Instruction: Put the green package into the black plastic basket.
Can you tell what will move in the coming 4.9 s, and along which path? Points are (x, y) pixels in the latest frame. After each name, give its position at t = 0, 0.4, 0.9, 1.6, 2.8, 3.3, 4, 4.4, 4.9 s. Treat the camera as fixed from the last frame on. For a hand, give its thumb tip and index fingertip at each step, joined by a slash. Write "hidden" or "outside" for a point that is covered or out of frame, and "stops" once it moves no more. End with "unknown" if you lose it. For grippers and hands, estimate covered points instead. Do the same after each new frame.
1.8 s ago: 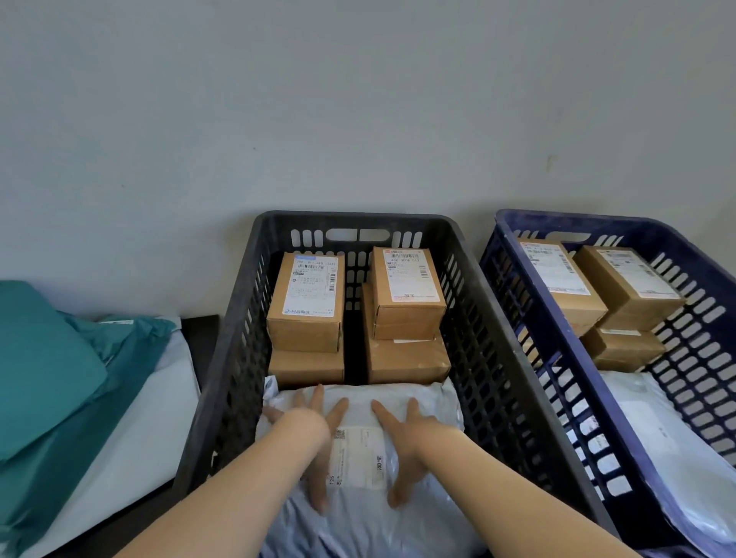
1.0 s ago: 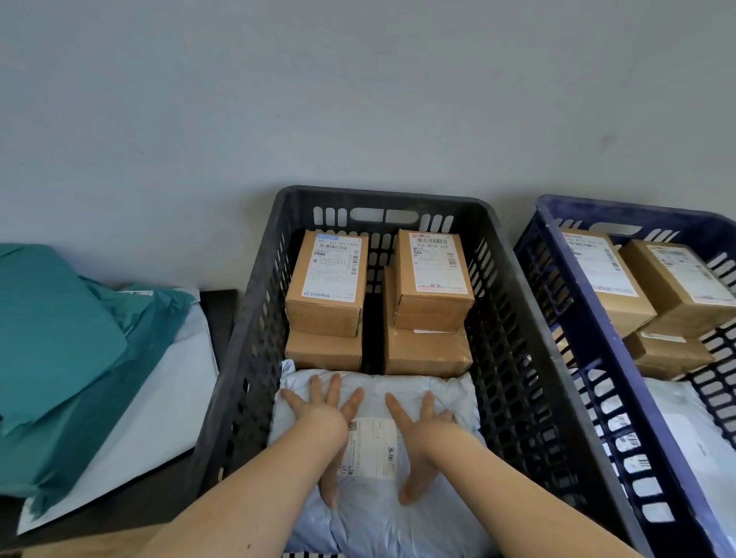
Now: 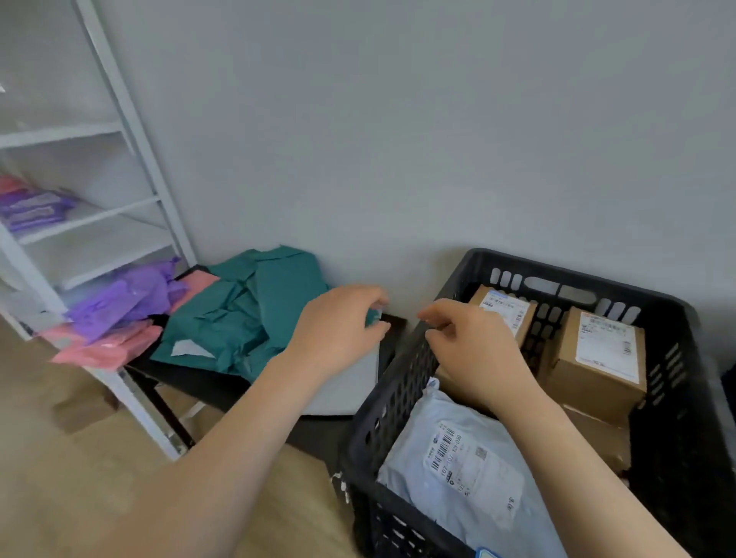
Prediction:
green mailer with white label: (287, 293) (287, 293) (287, 293) (287, 293) (292, 299) (290, 269) (298, 267) (297, 275) (300, 277)
left hand: (386, 317)/(389, 296) (291, 328)/(297, 313) (216, 337)/(224, 325) (226, 326)/(234, 305) (268, 291)/(266, 291) (263, 272)/(272, 278) (269, 263)/(276, 261) (263, 267)/(268, 262) (264, 268)/(269, 262)
right hand: (435, 327)/(413, 311) (335, 319)/(315, 302) (249, 327)/(240, 319) (265, 317)/(262, 310) (283, 303)/(292, 293) (294, 276)/(300, 263) (318, 277)/(313, 277) (320, 301)/(315, 283) (325, 311)/(316, 288)

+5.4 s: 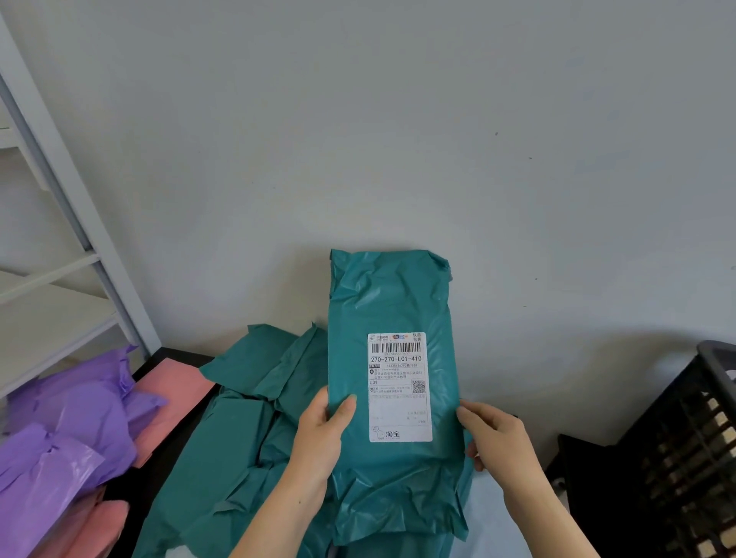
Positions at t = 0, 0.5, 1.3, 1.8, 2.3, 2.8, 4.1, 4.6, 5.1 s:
green mailer with white label: (394, 389) (400, 382) (441, 367) (445, 366) (456, 351) (510, 312) outside outside outside
left hand: (354, 397)/(360, 382) (353, 393)/(357, 383) (358, 475)/(374, 447) (388, 406)/(386, 385) (414, 367)/(417, 352) (477, 380)/(474, 350) outside outside outside
right hand: (459, 411)/(447, 407) (444, 407)/(437, 410) (482, 395)/(476, 397) (487, 394)/(479, 397) (503, 385)/(512, 369) (620, 400)/(619, 401) outside outside outside

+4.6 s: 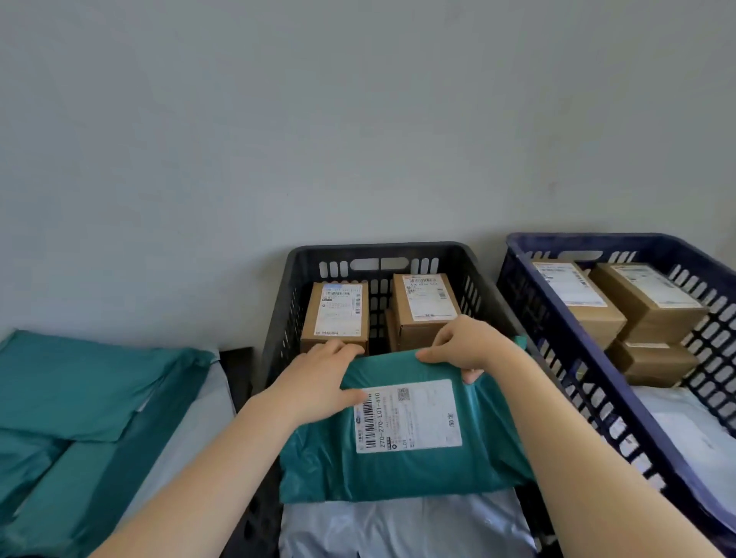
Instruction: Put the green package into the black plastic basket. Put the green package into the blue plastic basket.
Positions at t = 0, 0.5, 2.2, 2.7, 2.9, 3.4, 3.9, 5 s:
green mailer with white label: (405, 426) (405, 446) (403, 452) (397, 412) stops
green mailer with red-trimmed label: (86, 385) (86, 385) (86, 385) (86, 385) (86, 385) (86, 385) (86, 385) (129, 374)
left hand: (370, 390)/(367, 340) (366, 453)/(368, 372) (353, 459)/(353, 402) (233, 329)/(239, 302) (143, 350)/(153, 328) (3, 433)/(15, 408) outside/(9, 409) outside/(15, 371)
right hand: (414, 352)/(431, 362) (435, 416)/(423, 362) (406, 469)/(407, 397) (305, 320)/(296, 301) (209, 327)/(202, 310) (53, 401)/(51, 386) (50, 430)/(55, 396) (96, 431)/(82, 410)

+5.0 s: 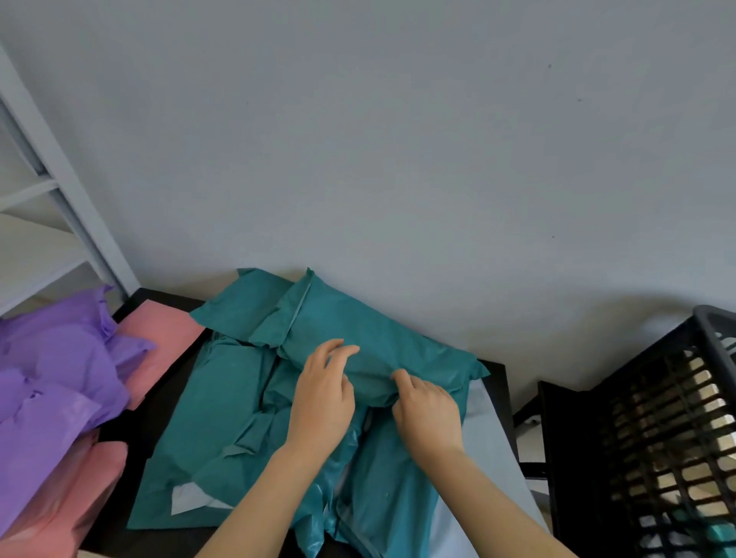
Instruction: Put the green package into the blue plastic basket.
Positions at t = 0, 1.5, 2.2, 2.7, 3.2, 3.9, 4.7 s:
green mailer with red-trimmed label: (374, 343) (384, 366) (387, 370) (388, 375) (384, 378) (466, 371) outside
left hand: (338, 370)/(353, 341) (362, 372)/(356, 353) (335, 348)/(348, 344) (334, 351)/(346, 347) (328, 358)/(341, 356) (424, 404)/(411, 361) unknown
right hand: (408, 433)/(400, 406) (426, 373)/(425, 378) (437, 375)/(425, 382) (447, 378)/(429, 388) (459, 384)/(453, 393) (577, 438)/(566, 416) unknown

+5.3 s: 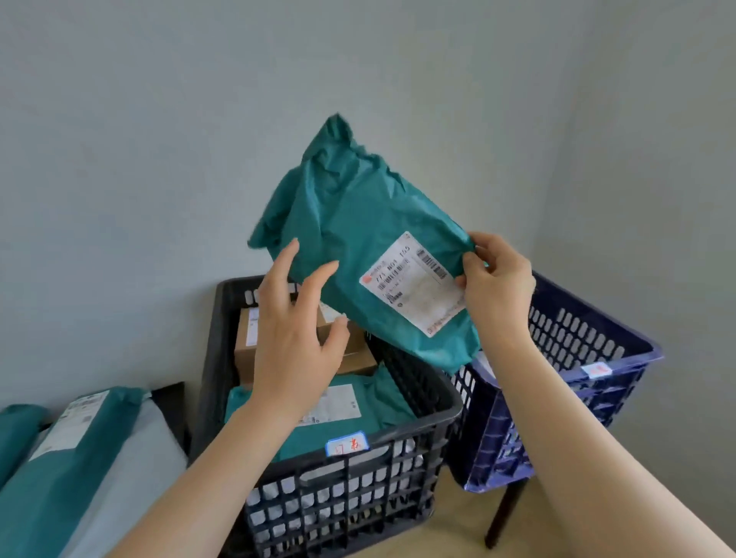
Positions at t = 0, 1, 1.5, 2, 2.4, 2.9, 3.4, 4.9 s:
green mailer with red-trimmed label: (374, 253) (528, 262) (515, 304) (507, 335) (504, 348) (496, 357) (496, 357) (531, 317)
left hand: (342, 314)/(332, 263) (463, 270)/(473, 242) (464, 297)/(468, 286) (491, 358)/(477, 328) (488, 377)/(471, 333) (485, 388)/(460, 342) (483, 389)/(455, 341) (477, 293)/(459, 276)
right hand: (472, 253)/(458, 233) (552, 240)/(533, 237) (502, 284)/(487, 286) (502, 314)/(487, 305) (531, 363)/(501, 327) (523, 369)/(496, 335) (527, 382)/(494, 336) (498, 280)/(481, 274)

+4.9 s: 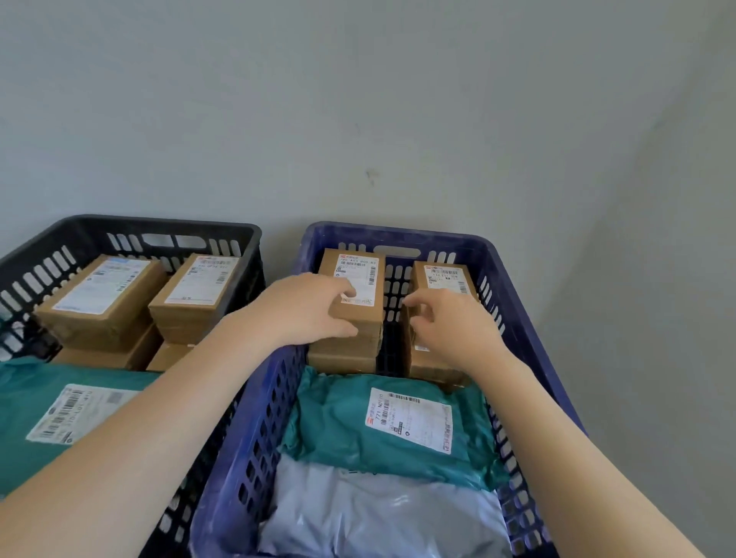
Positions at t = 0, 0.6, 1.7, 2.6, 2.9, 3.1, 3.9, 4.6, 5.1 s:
left hand: (359, 328)/(358, 288) (209, 313)/(212, 289) outside outside outside outside outside outside outside
right hand: (414, 312)/(400, 293) (280, 301)/(250, 299) outside outside outside outside outside outside outside

